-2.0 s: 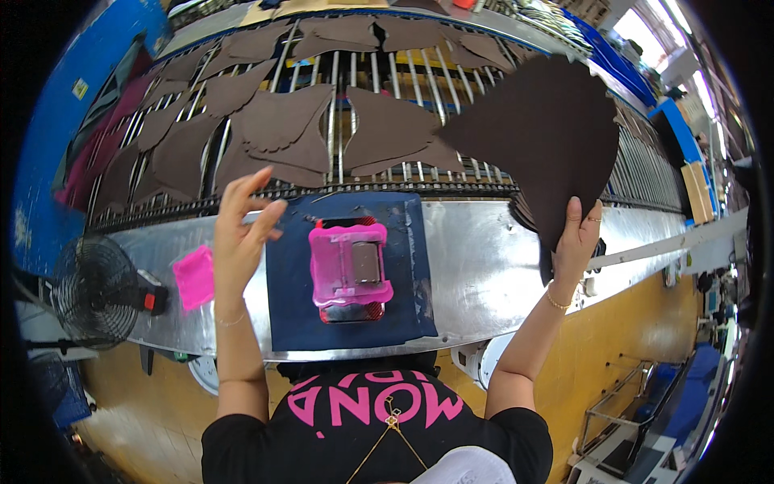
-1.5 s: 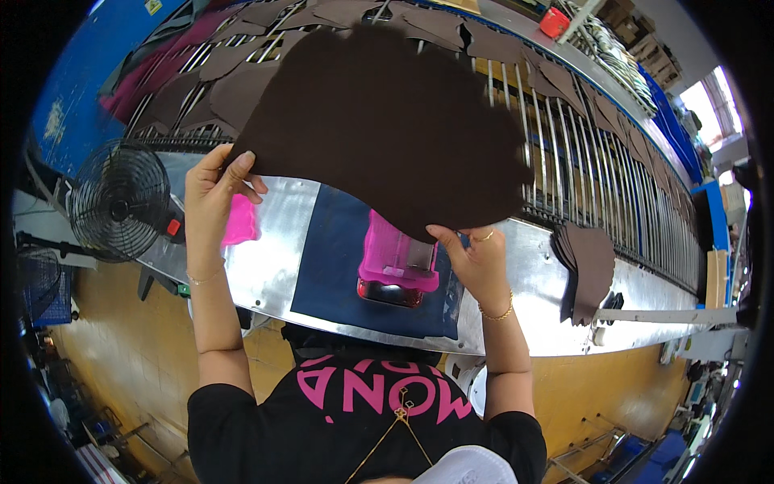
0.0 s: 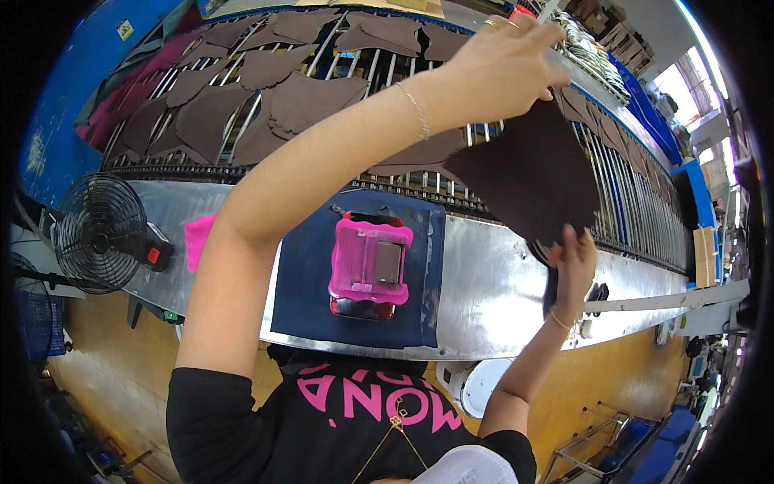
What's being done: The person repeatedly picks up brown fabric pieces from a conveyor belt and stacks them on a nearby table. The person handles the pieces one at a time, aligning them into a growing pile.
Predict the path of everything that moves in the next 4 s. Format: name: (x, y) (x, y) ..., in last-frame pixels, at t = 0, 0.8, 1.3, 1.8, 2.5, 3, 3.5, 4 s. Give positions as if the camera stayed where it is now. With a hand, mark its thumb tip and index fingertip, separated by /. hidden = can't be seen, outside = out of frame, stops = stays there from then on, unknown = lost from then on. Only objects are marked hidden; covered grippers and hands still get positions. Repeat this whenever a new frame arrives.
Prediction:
brown scalloped fabric piece: (532, 172) (417, 116) stops
brown scalloped fabric piece: hidden (574, 261) (575, 261) (595, 199) (300, 192) (417, 257) (546, 256) (458, 118)
left hand: (547, 94)/(556, 79) (276, 156)/(269, 117) (302, 163)/(298, 126) (331, 184)/(327, 134) (208, 191)/(209, 185) (316, 235)/(318, 229) (505, 243)/(519, 196) (417, 119)/(419, 105)
right hand: (564, 228)/(563, 238) (451, 145)/(454, 155) (563, 296)/(575, 308) (593, 252)/(599, 248) (391, 246)/(392, 225) (470, 288)/(468, 281) (597, 302)/(594, 305) (583, 296)/(590, 302)

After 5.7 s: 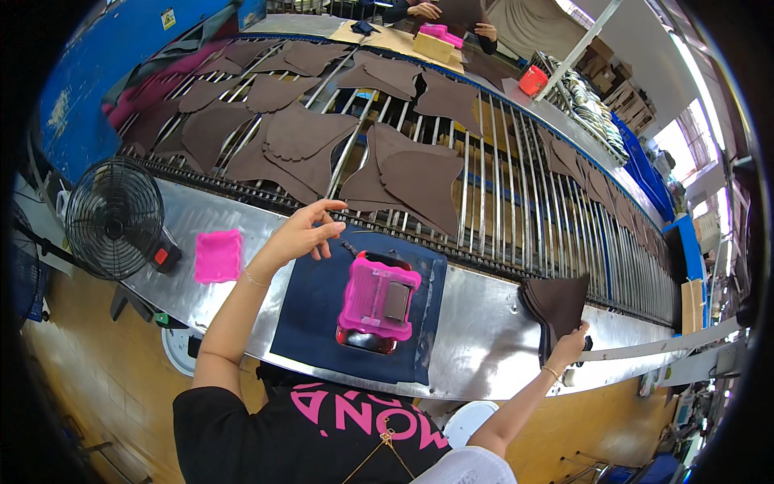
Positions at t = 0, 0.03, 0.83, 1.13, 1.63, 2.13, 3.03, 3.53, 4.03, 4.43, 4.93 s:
brown scalloped fabric piece: (561, 305) (563, 301) (368, 206) (387, 268) (541, 319) (482, 221) (353, 105) stops
brown scalloped fabric piece: hidden hidden (556, 305) (556, 305) (556, 305) (556, 305) (556, 305) (556, 305) (557, 304) (570, 236) (388, 181)
left hand: (344, 224)/(345, 207) (346, 223)/(348, 205) (250, 201)/(247, 198) (305, 249)/(300, 247) (446, 306)/(469, 277) (442, 195)/(435, 196) (342, 123)/(341, 127) (340, 167)/(343, 169) (313, 212)/(317, 212) (359, 216)/(359, 203) (248, 201)/(250, 193)
right hand: (575, 330)/(582, 328) (578, 326)/(585, 323) (404, 285)/(406, 272) (449, 320)/(442, 301) (575, 363)/(573, 360) (605, 304)/(614, 295) (564, 325)/(565, 325) (559, 343)/(566, 349) (560, 338)/(570, 345) (583, 299)/(581, 295) (408, 292)/(412, 279)

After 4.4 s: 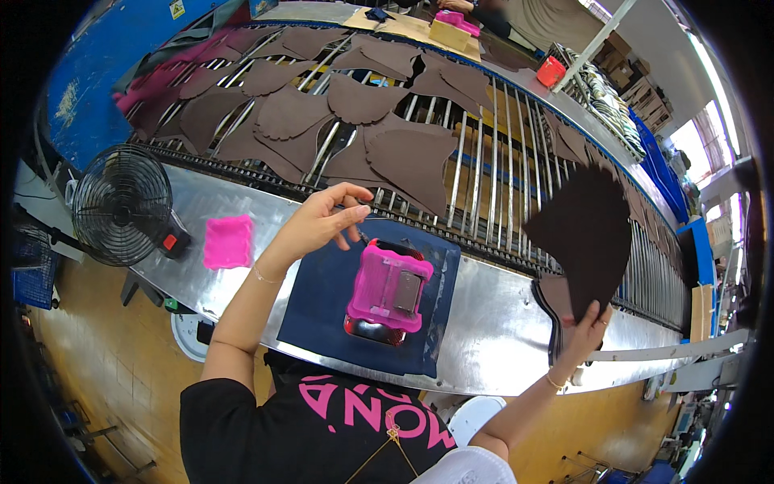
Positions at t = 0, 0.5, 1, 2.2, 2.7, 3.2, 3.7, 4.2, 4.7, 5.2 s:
brown scalloped fabric piece: (585, 236) (397, 171) (424, 272) (501, 206) (479, 200) stops
brown scalloped fabric piece: (555, 296) (555, 296) (555, 296) (555, 296) (568, 303) (584, 277) (436, 165) (401, 238) (490, 318) (539, 281)
left hand: (366, 207)/(368, 194) (252, 190)/(255, 182) (322, 249)/(326, 242) (283, 218)/(293, 196) (323, 213)/(326, 194) (322, 223)/(327, 207) (295, 193)/(298, 181) (289, 231)/(287, 231) (405, 280)/(403, 276) (470, 239)/(475, 209)
right hand: (595, 302)/(593, 297) (415, 287)/(420, 274) (460, 315)/(462, 308) (540, 236)/(548, 235) (563, 344)/(572, 354) (605, 325)/(606, 321) (458, 275)/(469, 263) (443, 302)/(444, 295) (516, 353)/(519, 347) (594, 308)/(593, 309)

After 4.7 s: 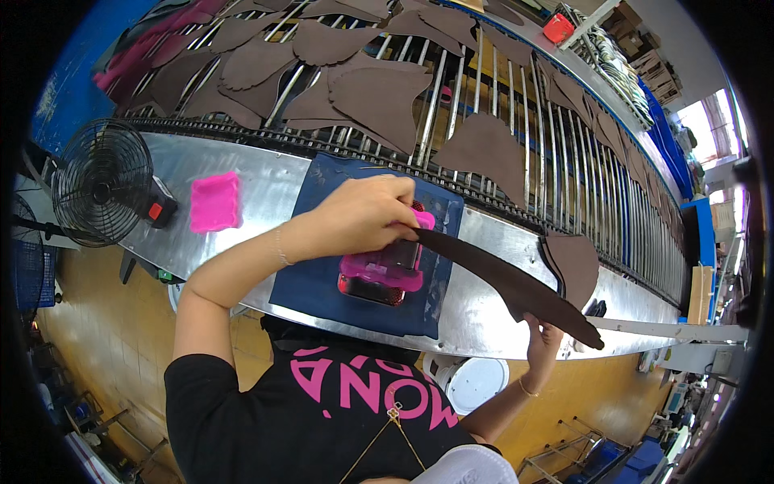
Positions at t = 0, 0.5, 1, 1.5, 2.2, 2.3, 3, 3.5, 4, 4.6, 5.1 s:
brown scalloped fabric piece: (514, 284) (587, 247) (477, 124) (431, 132) stops
brown scalloped fabric piece: (573, 264) (573, 264) (573, 264) (573, 264) (592, 254) (615, 214) (395, 131) (466, 249) (594, 254) (509, 115) (476, 113)
left hand: (410, 235)/(408, 230) (484, 191)/(489, 158) (293, 152)/(283, 130) (292, 142)/(289, 163) (324, 158)/(320, 152) (339, 161)/(331, 135) (240, 152)/(240, 137) (355, 209)/(357, 202) (525, 190)/(523, 185) (517, 74)/(556, 42) (298, 143)/(294, 100)
right hand: (525, 316)/(528, 310) (608, 277)/(606, 277) (501, 154)/(503, 151) (580, 265)/(586, 271) (602, 279)/(607, 283) (611, 264)/(615, 262) (421, 228)/(429, 215) (489, 287)/(493, 277) (599, 307)/(601, 302) (499, 161)/(506, 152) (494, 151)/(487, 160)

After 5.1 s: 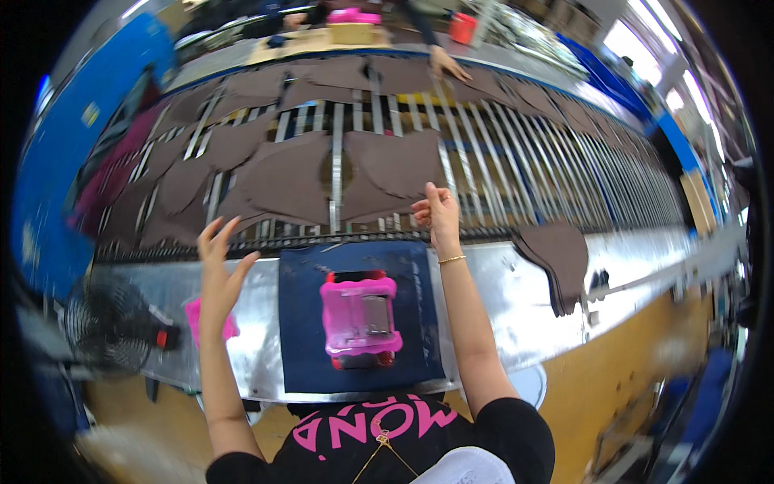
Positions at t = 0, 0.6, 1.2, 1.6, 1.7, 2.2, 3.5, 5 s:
brown scalloped fabric piece: (556, 257) (556, 257) (561, 255) (498, 171) (410, 178) (302, 232) (435, 148) hidden
brown scalloped fabric piece: hidden hidden hidden hidden (556, 260) (556, 260) (556, 260) (311, 217)
left hand: (253, 256)/(235, 221) (269, 260)/(251, 227) (277, 270)/(261, 236) (319, 261)/(297, 216) (305, 255)/(292, 224) (214, 287)/(209, 284) (395, 167)/(381, 146) (198, 274)/(198, 268)
right hand: (432, 184)/(431, 194) (567, 293)/(577, 300) (576, 287)/(586, 285) (542, 250)/(550, 241) (493, 254)/(501, 239) (378, 304)/(378, 296) (580, 283)/(592, 285) (380, 299)/(379, 290)

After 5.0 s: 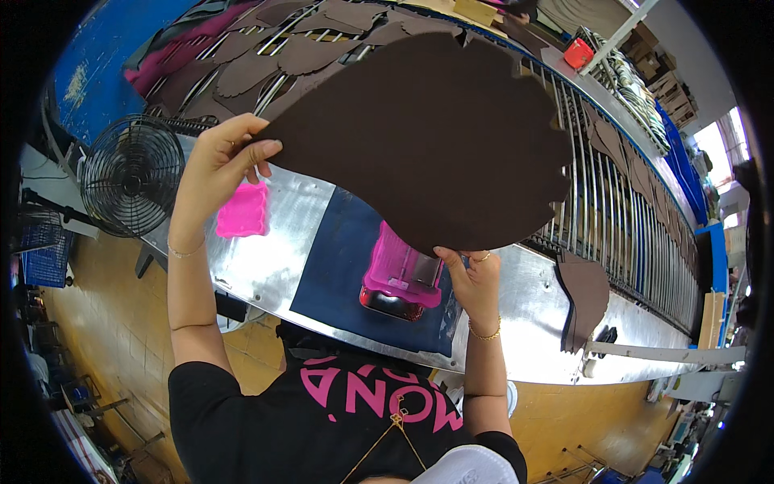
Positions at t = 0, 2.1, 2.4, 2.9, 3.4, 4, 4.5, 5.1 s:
brown scalloped fabric piece: (429, 139) (408, 79) (408, 75) (393, 71) stops
brown scalloped fabric piece: (587, 294) (587, 294) (587, 294) (587, 294) (592, 295) (514, 141) (419, 192) (555, 303)
left hand: (274, 146)/(275, 141) (393, 97)/(379, 88) (392, 80)/(373, 81) (372, 100)/(381, 95) (368, 137)/(379, 129) (367, 140)/(370, 128) (283, 171)/(282, 167) (451, 265)/(448, 258)
right hand: (437, 253)/(440, 244) (601, 322)/(601, 324) (594, 317)/(593, 320) (574, 328)/(581, 337) (588, 329)/(595, 332) (512, 268)/(518, 252) (450, 270)/(450, 262) (556, 343)/(558, 338)

